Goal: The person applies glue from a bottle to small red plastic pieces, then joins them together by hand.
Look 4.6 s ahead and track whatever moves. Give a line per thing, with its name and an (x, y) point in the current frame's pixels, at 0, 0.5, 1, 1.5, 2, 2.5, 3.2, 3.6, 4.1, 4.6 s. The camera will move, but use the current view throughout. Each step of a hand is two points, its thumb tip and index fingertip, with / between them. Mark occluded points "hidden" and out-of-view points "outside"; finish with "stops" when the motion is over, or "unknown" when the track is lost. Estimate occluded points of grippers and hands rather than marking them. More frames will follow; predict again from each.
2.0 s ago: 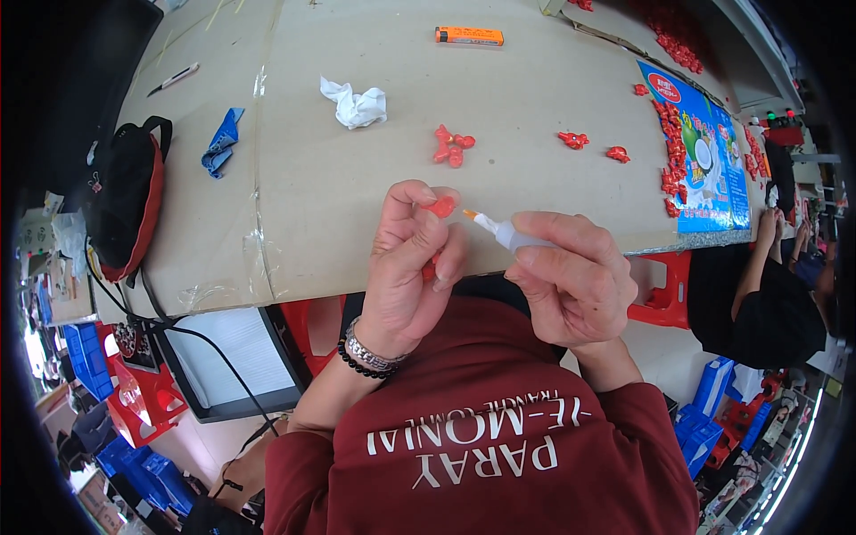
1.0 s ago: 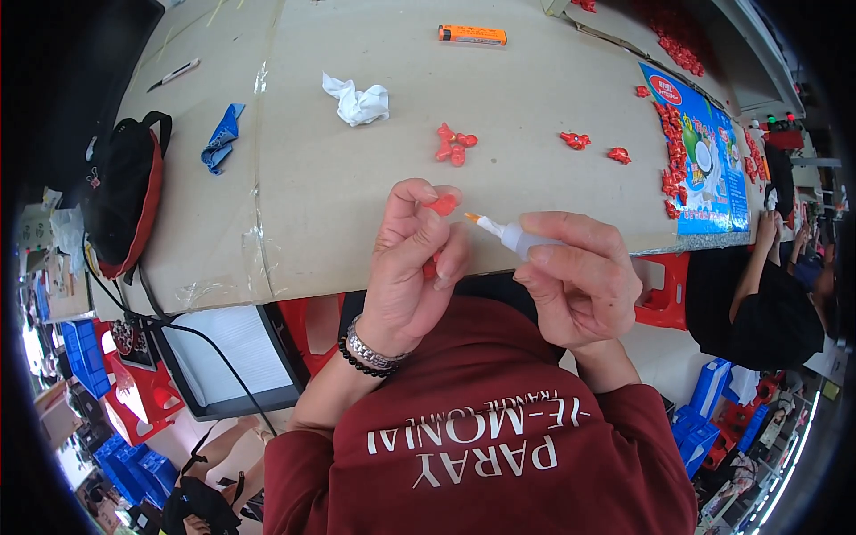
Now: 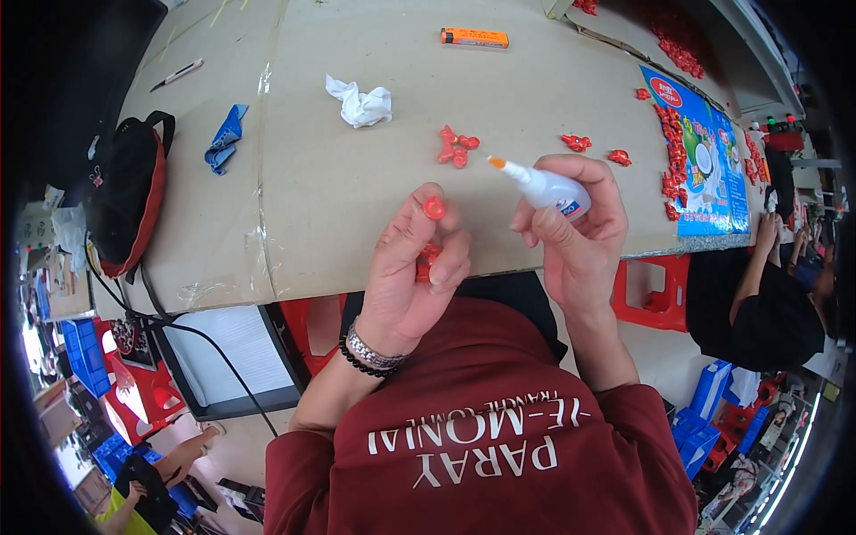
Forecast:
glue bottle with orange nozzle: (551, 191) (546, 207) (546, 174) (542, 94) (501, 148) (529, 174) (538, 201) (534, 203) (536, 208) (540, 217)
small red plastic cone piece: (433, 207) (429, 213) (422, 209) (392, 209) (409, 210) (434, 211) (458, 228) (459, 233) (470, 234) (473, 234)
small red plastic piece with gold marks: (471, 142) (471, 142) (471, 142) (471, 142) hidden hidden (474, 224) (474, 228) (479, 227) (483, 227)
bunch of small red plastic pieces: (427, 261) (429, 265) (423, 258) (394, 257) (403, 257) (419, 268) (419, 260) (419, 256) stops
left hand: (417, 208)/(434, 204) (412, 200)/(437, 217) (399, 197)/(436, 209) (367, 200)/(406, 201) (384, 200)/(412, 205) (408, 209)/(432, 206) (444, 227)/(459, 221) (453, 232)/(460, 223) (462, 241)/(464, 229) (469, 244)/(469, 231)
right hand: (541, 207)/(553, 164) (532, 221)/(549, 184) (536, 185)/(546, 144) (501, 110)/(508, 78) (489, 148)/(487, 140) (522, 171)/(514, 162) (485, 221)/(490, 209) (478, 228)/(491, 214) (477, 229)/(493, 220) (479, 232)/(497, 222)

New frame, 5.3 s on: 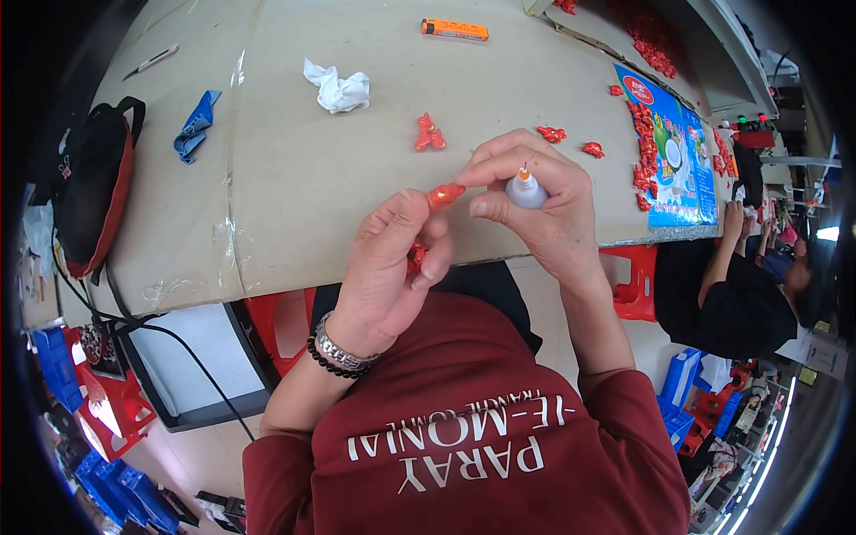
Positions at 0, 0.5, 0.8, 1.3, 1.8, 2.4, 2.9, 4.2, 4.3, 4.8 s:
glue bottle with orange nozzle: (526, 190) (519, 197) (519, 206) (516, 207) (516, 206) (514, 206) (514, 197) (507, 193) (502, 192) (510, 194)
bunch of small red plastic pieces: (416, 257) (419, 264) (399, 237) (424, 256) (424, 255) (423, 255) (418, 254) (399, 239) stops
left hand: (404, 191)/(436, 207) (433, 204)/(438, 201) (434, 207)/(438, 209) (441, 209)/(437, 210) (442, 209)/(439, 210) (442, 209)/(439, 210) (433, 197)/(439, 208) (439, 208)/(438, 201) (433, 210)/(431, 198) (428, 209)/(434, 207)
right hand: (467, 204)/(474, 179) (463, 204)/(471, 189) (466, 212)/(473, 195) (464, 212)/(471, 196) (463, 213)/(471, 197) (464, 214)/(471, 198) (466, 210)/(467, 191) (458, 204)/(468, 190) (457, 207)/(463, 191) (455, 208)/(461, 193)

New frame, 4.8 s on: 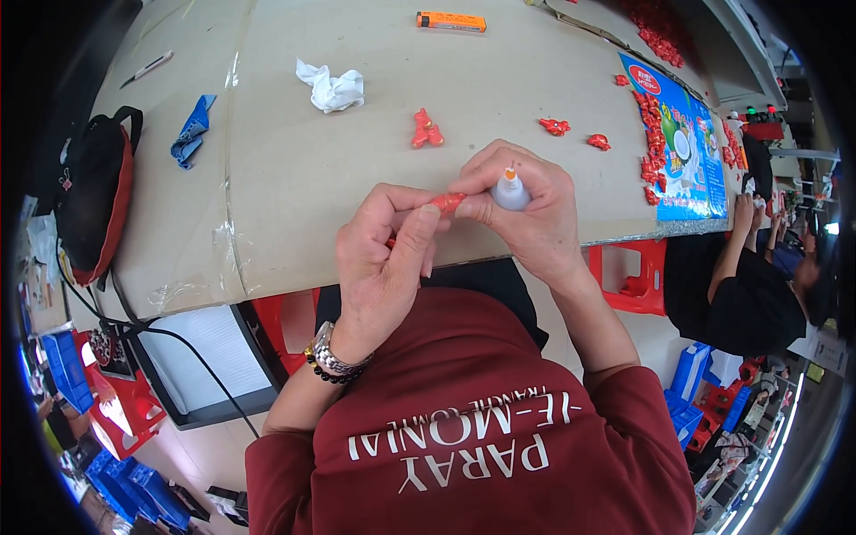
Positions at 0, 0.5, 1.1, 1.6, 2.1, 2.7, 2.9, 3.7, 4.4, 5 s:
glue bottle with orange nozzle: (510, 191) (517, 209) (517, 208) (516, 209) (517, 208) (519, 211) (519, 212) (519, 213) (515, 220) (517, 224)
small red plastic cone piece: (443, 205) (449, 210) (452, 210) (452, 213) (452, 211) (452, 212) (453, 213) (454, 212) (453, 217) (453, 223)
small red plastic piece with gold marks: (457, 199) (458, 212) (462, 212) (461, 214) (461, 212) (462, 213) (461, 214) (462, 215) (460, 219) (460, 224)
left hand: (424, 208)/(432, 206) (434, 219)/(443, 212) (436, 220)/(440, 219) stops
right hand: (453, 207)/(458, 192) (463, 211)/(464, 199) (460, 216)/(460, 201) (457, 218)/(457, 203) (456, 217)/(459, 200) (464, 210)/(465, 200) (466, 209)/(465, 201) (467, 208)/(465, 201) (457, 223)/(461, 209) (465, 219)/(464, 211)

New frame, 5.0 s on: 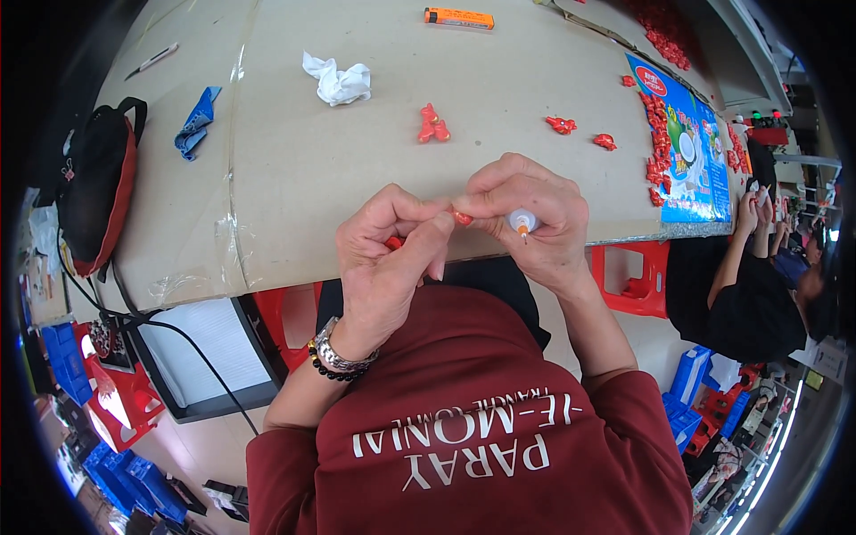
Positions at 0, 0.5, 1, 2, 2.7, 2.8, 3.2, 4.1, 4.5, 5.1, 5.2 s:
glue bottle with orange nozzle: (523, 221) (525, 191) (522, 197) (532, 212) (540, 208) (570, 199) (614, 173) (444, 68) (429, 135) (439, 163) (443, 165)
small red plastic cone piece: (459, 218) (451, 203) (448, 207) (465, 207) (464, 205) (501, 190) (570, 161) (577, 173) stops
small red plastic piece with gold marks: (465, 219) (470, 198) (466, 203) (477, 209) (483, 205) (520, 190) (582, 161) (587, 178) stops
bunch of small red plastic pieces: (398, 241) (401, 241) (403, 240) (410, 234) (415, 234) (421, 238) hidden hidden (324, 168) hidden hidden
crumpled white tissue: (340, 82) (340, 82) (340, 82) (340, 82) (340, 82) (340, 82) (340, 82) (345, 74) (346, 70) (372, 95) (370, 93)
right hand: (470, 214)/(470, 206) (469, 203)/(475, 192) (471, 207)/(476, 196) (481, 210)/(487, 195) (494, 209)/(499, 195) (525, 196)/(531, 184) (593, 165)/(596, 151) (435, 89)/(425, 50) (412, 147)/(411, 113) (422, 182)/(414, 147) (426, 184)/(417, 148)

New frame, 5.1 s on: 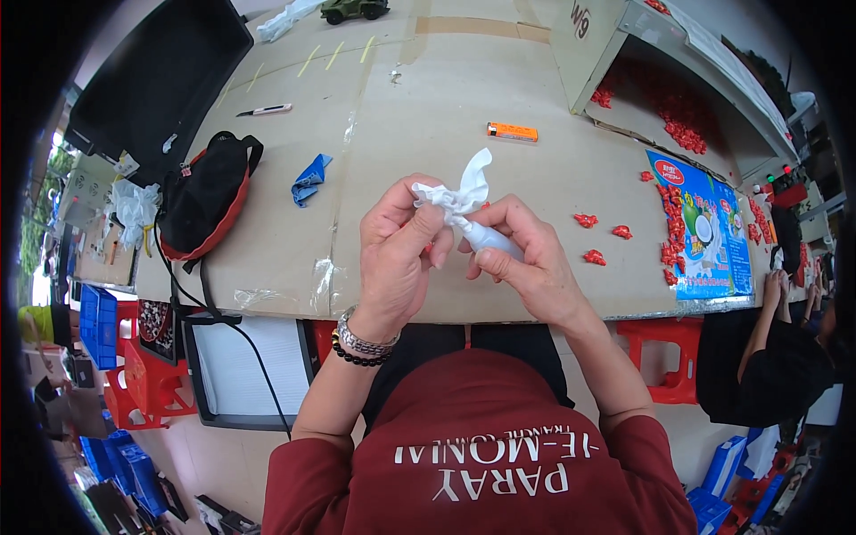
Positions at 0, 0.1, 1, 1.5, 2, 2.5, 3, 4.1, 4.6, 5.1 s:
glue bottle with orange nozzle: (490, 241) (492, 242) (500, 271) (504, 278) (509, 275) (504, 282) (501, 283) (517, 272) (517, 256) (539, 242)
bunch of small red plastic pieces: hidden hidden (441, 267) (380, 238) (406, 260) (424, 255) (441, 275) hidden (412, 269) (416, 270)
crumpled white tissue: (455, 194) (454, 193) (477, 218) (407, 181) (429, 215) (466, 227) (459, 229) (375, 193) stops
left hand: (438, 200)/(447, 191) (435, 198)/(444, 188) (455, 219)/(474, 213) (393, 190)/(404, 192) (418, 216)/(421, 203) (456, 235)/(460, 227) (447, 235)/(455, 228) (348, 174)/(331, 161) (456, 256)/(450, 240) (452, 259)/(451, 249)
right hand: (478, 251)/(475, 229) (480, 253)/(477, 230) (511, 253)/(483, 249) (512, 260)/(491, 264) (511, 267)/(499, 263) (505, 277)/(492, 269) (503, 275)/(490, 271) (504, 285)/(505, 262) (502, 266)/(509, 243) (523, 250)/(539, 224)

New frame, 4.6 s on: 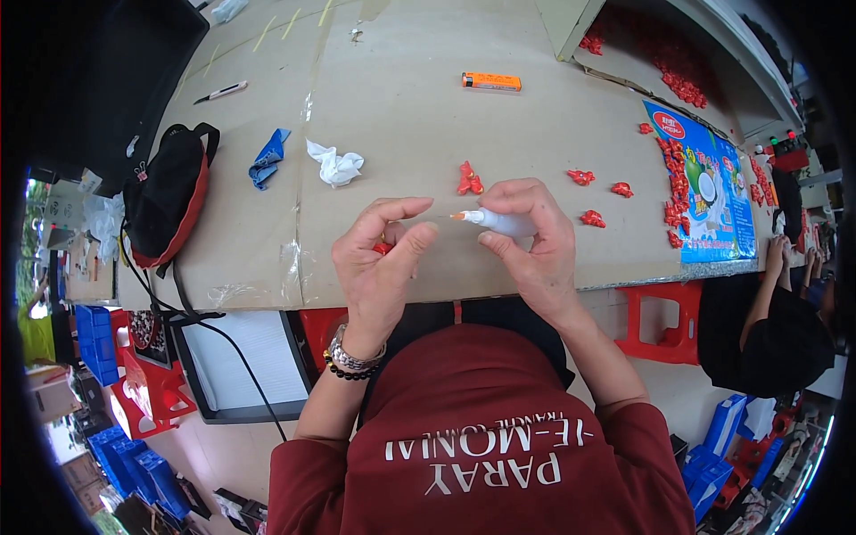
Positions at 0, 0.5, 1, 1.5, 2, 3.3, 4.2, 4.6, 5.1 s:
glue bottle with orange nozzle: (504, 222) (528, 206) (547, 201) (543, 214) (543, 228) (562, 258) (546, 272) stops
bunch of small red plastic pieces: (383, 247) (385, 249) (405, 241) (426, 233) (442, 273) (453, 297) (458, 305) stops
small red plastic cone piece: hidden hidden hidden (454, 204) (466, 238) (467, 244) (474, 252) stops
left hand: (431, 228)/(423, 210) (426, 233)/(425, 221) (458, 208)/(451, 180) (454, 221)/(449, 184) (455, 246)/(466, 220) (447, 237)/(474, 236) (451, 240)/(484, 249) stops
right hand: (487, 234)/(493, 208) (511, 215)/(527, 185) (539, 204)/(546, 178) (537, 219)/(541, 191) (540, 238)/(539, 202) (558, 269)/(575, 242) (529, 283)/(545, 262) stops

